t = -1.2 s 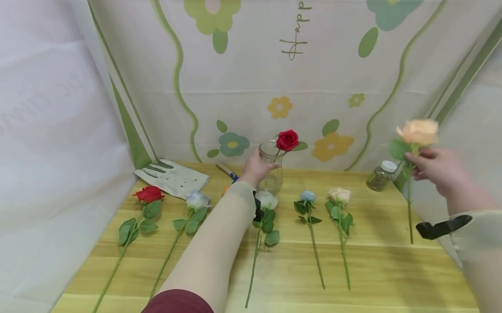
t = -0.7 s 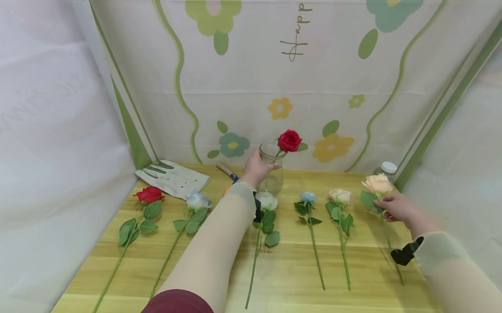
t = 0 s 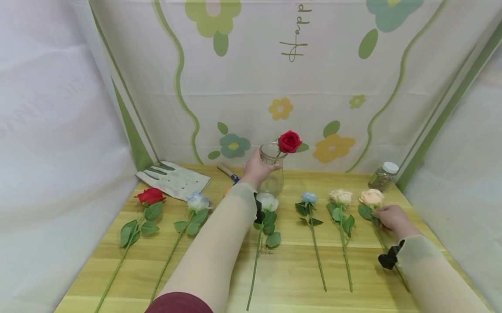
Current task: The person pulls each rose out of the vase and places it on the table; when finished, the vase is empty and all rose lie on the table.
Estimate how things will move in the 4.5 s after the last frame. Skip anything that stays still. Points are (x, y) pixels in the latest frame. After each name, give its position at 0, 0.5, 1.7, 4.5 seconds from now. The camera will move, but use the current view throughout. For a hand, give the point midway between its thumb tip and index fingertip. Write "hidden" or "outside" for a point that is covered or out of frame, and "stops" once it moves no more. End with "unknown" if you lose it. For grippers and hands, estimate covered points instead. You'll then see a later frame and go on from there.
red rose: (288, 143) (288, 143) (294, 126) (399, 207)
right hand: (377, 218) (352, 168) (279, 138) unknown

